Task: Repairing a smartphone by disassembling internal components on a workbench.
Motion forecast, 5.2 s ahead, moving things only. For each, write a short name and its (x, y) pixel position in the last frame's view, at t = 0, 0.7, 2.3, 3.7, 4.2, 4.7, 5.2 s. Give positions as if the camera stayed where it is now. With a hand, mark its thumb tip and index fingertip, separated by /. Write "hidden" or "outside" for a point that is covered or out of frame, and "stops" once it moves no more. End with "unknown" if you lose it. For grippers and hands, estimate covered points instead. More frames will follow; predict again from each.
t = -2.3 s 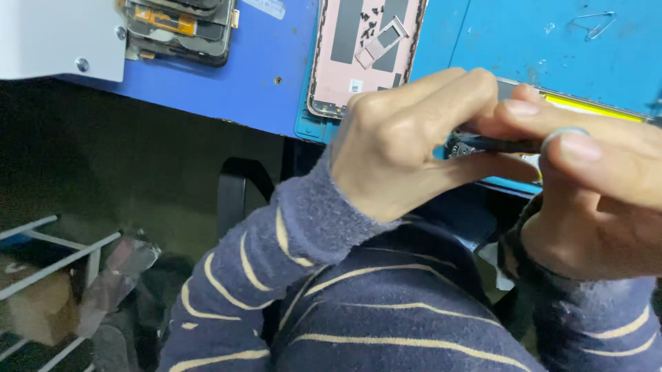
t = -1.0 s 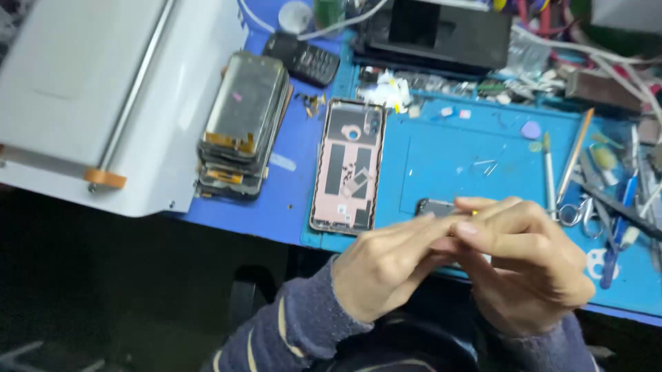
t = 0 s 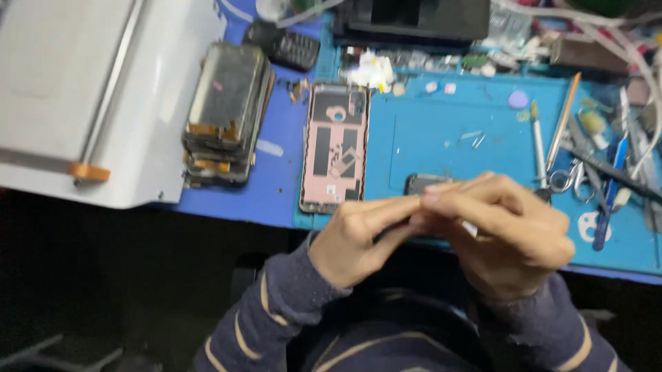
black precision screwdriver: hidden (417, 212) (436, 195) hidden hidden (503, 229) (469, 224)
left hand: (418, 228)/(425, 199) (427, 228)/(409, 194) (370, 219)/(377, 216) (402, 223)/(389, 226) (299, 151)/(306, 139) (350, 231)/(364, 217) (367, 240)/(380, 232)
right hand: (428, 212)/(438, 193) (443, 201)/(434, 197) (460, 194)/(461, 184) unknown

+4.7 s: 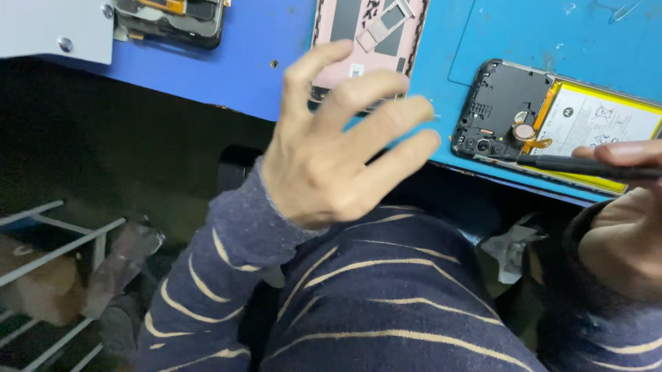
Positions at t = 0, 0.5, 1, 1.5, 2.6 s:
black precision screwdriver: (590, 165) (552, 154) hidden hidden hidden
left hand: (388, 145)/(417, 126) (404, 160)/(427, 151) (494, 176)/(532, 131) (525, 173)/(570, 107) (499, 154)/(537, 119)
right hand: outside/(616, 170) (636, 161)/(594, 174) (529, 168)/(615, 159) (523, 156)/(643, 128) (554, 149)/outside

